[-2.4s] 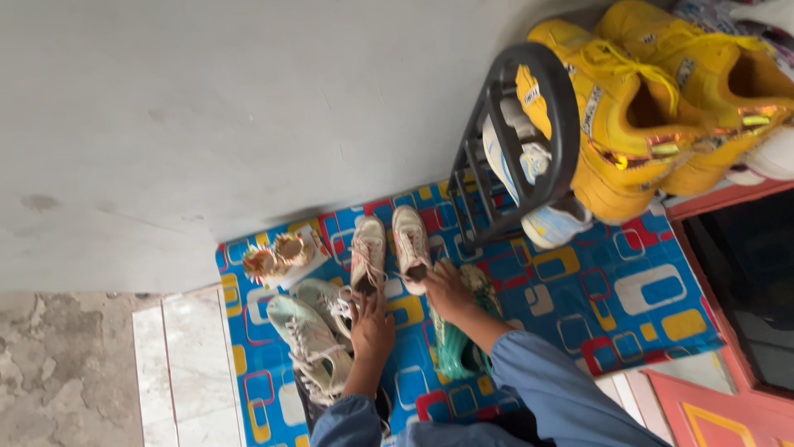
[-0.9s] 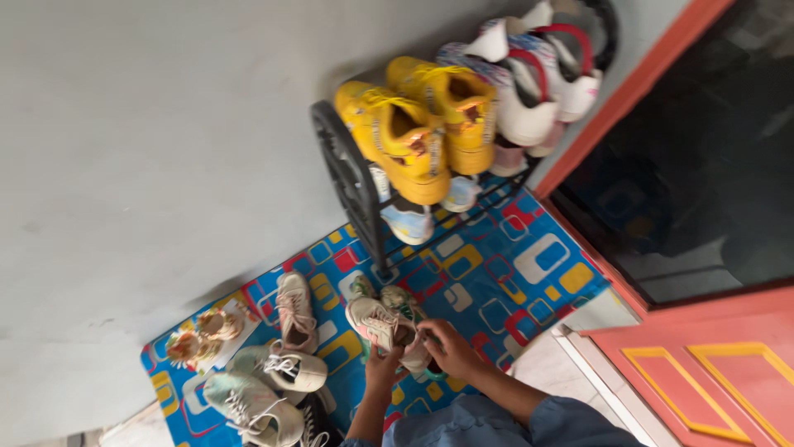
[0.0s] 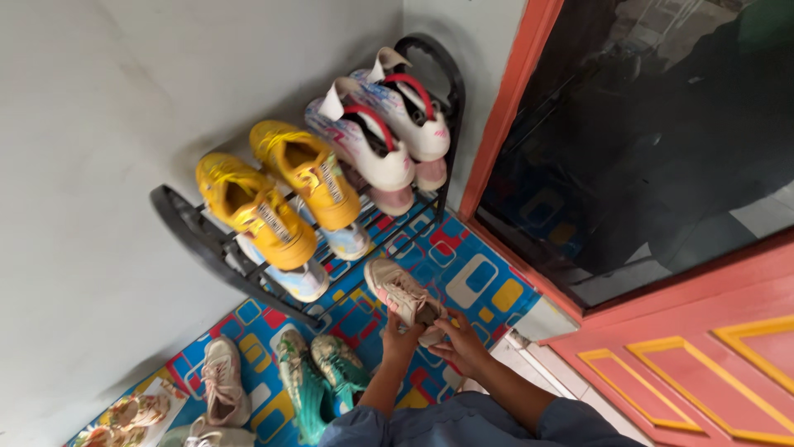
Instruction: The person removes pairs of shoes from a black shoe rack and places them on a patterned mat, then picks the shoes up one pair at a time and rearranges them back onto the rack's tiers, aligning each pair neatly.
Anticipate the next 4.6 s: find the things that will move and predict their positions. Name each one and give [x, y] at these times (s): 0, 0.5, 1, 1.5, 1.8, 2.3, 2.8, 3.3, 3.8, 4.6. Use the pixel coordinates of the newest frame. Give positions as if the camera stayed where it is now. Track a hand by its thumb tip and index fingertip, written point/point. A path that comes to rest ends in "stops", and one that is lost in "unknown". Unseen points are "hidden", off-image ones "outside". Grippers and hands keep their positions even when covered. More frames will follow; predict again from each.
cream sneaker with pink laces: [404, 298] [426, 230] [428, 206] stops
left hand: [421, 323]/[402, 304] [448, 266]/[419, 248] [445, 256]/[420, 231] [439, 260]/[410, 238] [435, 263]/[406, 243] [420, 293]/[389, 277] [359, 341]/[347, 328] [325, 375]/[327, 374] [327, 383]/[322, 375] [251, 416]/[239, 406]
right hand: [438, 320]/[444, 310] [450, 246]/[450, 239] [441, 210]/[435, 205] [437, 194]/[435, 189] [437, 199]/[438, 194] [439, 246]/[437, 242] [391, 299]/[389, 300] [368, 354]/[369, 352] [363, 376]/[363, 371] [292, 391]/[288, 387]

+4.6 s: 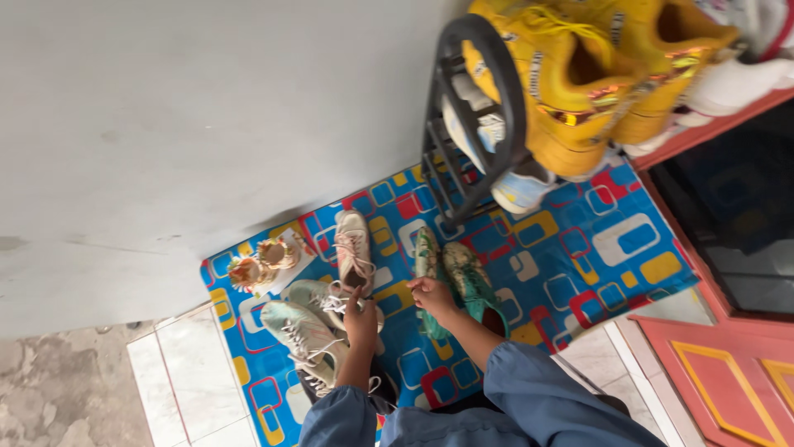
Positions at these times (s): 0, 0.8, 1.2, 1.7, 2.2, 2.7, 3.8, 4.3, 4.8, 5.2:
cream sneaker with pink laces: [354, 253] [356, 250] [376, 249] [413, 269] [494, 291] [585, 249] [607, 169] [599, 173] stops
left hand: [372, 297]/[359, 283] [348, 306]/[336, 294] [359, 299]/[347, 289] [423, 297]/[399, 277] [512, 320]/[485, 294] [593, 278]/[549, 252] [605, 240]/[565, 214] [597, 242]/[555, 218] [594, 250]/[550, 227] [599, 250]/[557, 223]
right hand: [411, 289]/[406, 284] [375, 287]/[368, 279] [400, 273]/[393, 264] [462, 305]/[451, 297] [535, 317]/[532, 299] [621, 285]/[610, 273] [611, 179]/[604, 170] [600, 169]/[595, 164] [600, 168]/[594, 162] [612, 188]/[623, 173]

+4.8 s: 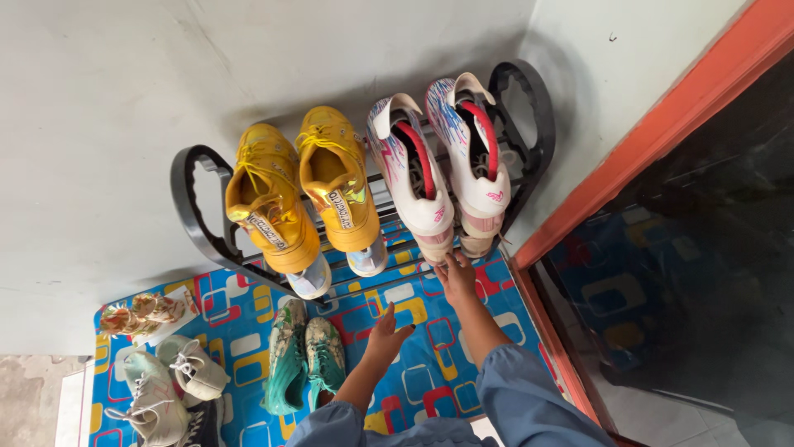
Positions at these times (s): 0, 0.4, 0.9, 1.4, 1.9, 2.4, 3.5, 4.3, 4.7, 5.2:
black canvas sneaker with white laces: [202, 425] [202, 425] [202, 425] [202, 425] [202, 425] [202, 425] [202, 425] [202, 425] [206, 437] [229, 427]
left hand: [415, 326]/[391, 301] [416, 326]/[394, 297] [421, 328]/[399, 300] [419, 329]/[396, 302] [417, 327]/[394, 302] [408, 330]/[383, 306] [312, 366]/[293, 347] outside/[188, 440] outside/[196, 442] [224, 426]/[224, 412]
right hand: [446, 250]/[452, 244] [457, 269]/[473, 256] [481, 249]/[493, 224] [481, 246]/[487, 227] [447, 264]/[457, 241] [440, 260]/[450, 239] [339, 339]/[337, 328] outside/[224, 435] outside [262, 428]/[270, 424]

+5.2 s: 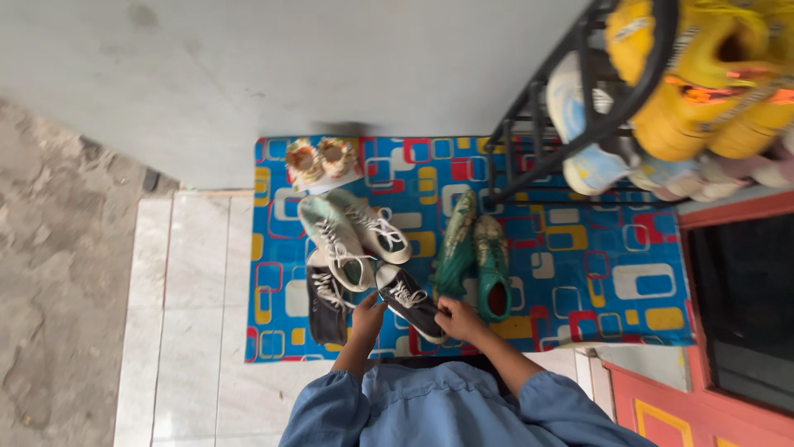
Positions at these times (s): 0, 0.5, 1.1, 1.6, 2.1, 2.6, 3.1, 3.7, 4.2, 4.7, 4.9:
black canvas sneaker with white laces: [411, 303] [460, 288] [564, 283] [587, 274] [581, 233] [564, 200] [564, 198] [568, 189] stops
black canvas sneaker with white laces: [326, 298] [326, 298] [326, 298] [326, 298] [326, 298] [326, 298] [326, 298] [326, 298] [326, 298] [342, 298] [342, 300]
left hand: [387, 300]/[377, 287] [444, 279]/[425, 268] [538, 287]/[520, 264] [561, 273]/[546, 255] [555, 260]/[523, 237] [509, 263]/[477, 242] [493, 263]/[461, 241] [400, 301]/[372, 290] [312, 333]/[323, 328] [293, 336]/[308, 332] [294, 332]/[308, 329]
right hand: [435, 313]/[442, 311] [491, 329]/[497, 327] [586, 343]/[594, 343] [598, 311]/[582, 304] [573, 257]/[564, 256] [554, 199]/[546, 199] [560, 195]/[548, 196] [453, 276]/[449, 271] [372, 305]/[372, 302] [344, 307]/[349, 305] [352, 305]/[354, 304]

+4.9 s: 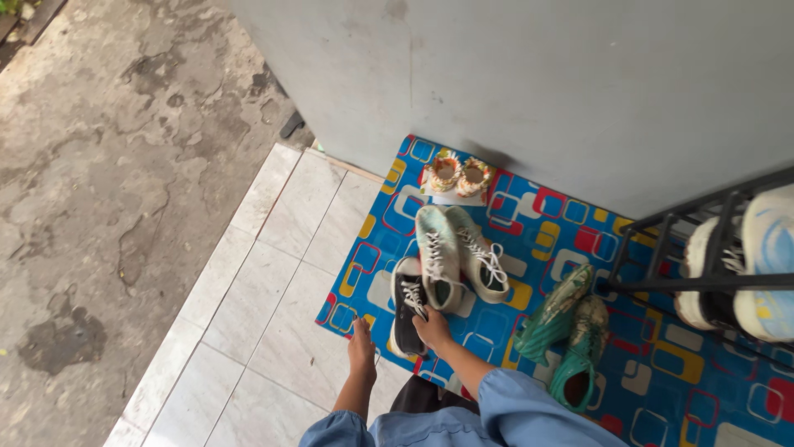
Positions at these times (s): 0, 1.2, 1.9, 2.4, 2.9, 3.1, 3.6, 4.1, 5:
black canvas sneaker with white laces: [710, 276] [710, 276] [710, 276] [710, 276] [710, 276] [710, 276] [710, 276] [671, 298] [659, 301]
black canvas sneaker with white laces: [409, 305] [625, 369] [742, 416] [746, 345] [715, 315] [714, 315] [723, 313] stops
left hand: [355, 314]/[365, 316] [594, 323]/[590, 323] [687, 368]/[666, 350] [660, 359]/[634, 326] [657, 358]/[626, 325] [652, 356]/[622, 324] [630, 341]/[604, 313] [582, 329]/[558, 302] [595, 336]/[571, 309]
right hand: [413, 313]/[415, 312] [640, 420]/[643, 395] outside/[706, 436] [735, 351]/[732, 339] [739, 309]/[721, 302] [739, 312]/[726, 306] [692, 329]/[683, 324] [662, 294]/[682, 293] [698, 311]/[706, 316]

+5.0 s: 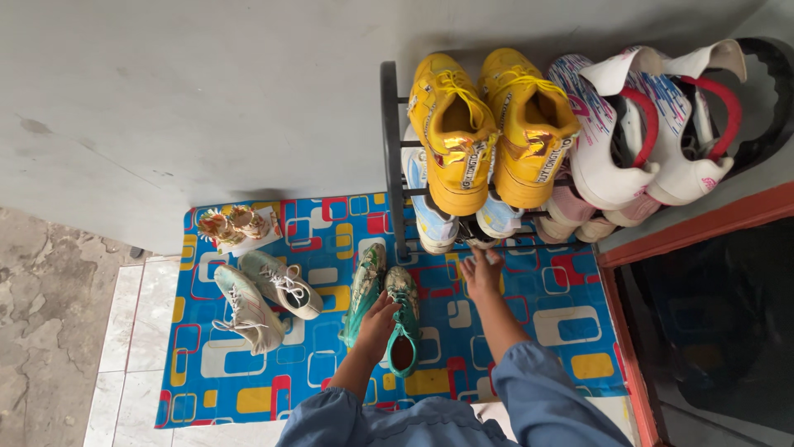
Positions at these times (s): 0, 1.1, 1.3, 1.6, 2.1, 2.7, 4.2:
cream sneaker with pink laces: [555, 230] [555, 230] [568, 244] [561, 243] stops
black canvas sneaker with white laces: [479, 235] [492, 246] stops
left hand: [397, 305]/[385, 290] [518, 295]/[502, 272] [537, 286]/[521, 263] [541, 281]/[523, 257] [542, 281]/[522, 258] [532, 285]/[511, 264] [363, 332]/[359, 319]
right hand: [471, 244]/[485, 244] [566, 252]/[595, 235] [568, 247]/[595, 225] [564, 243]/[581, 228] [562, 244]/[583, 224] [594, 240]/[621, 220] [402, 371]/[405, 354]

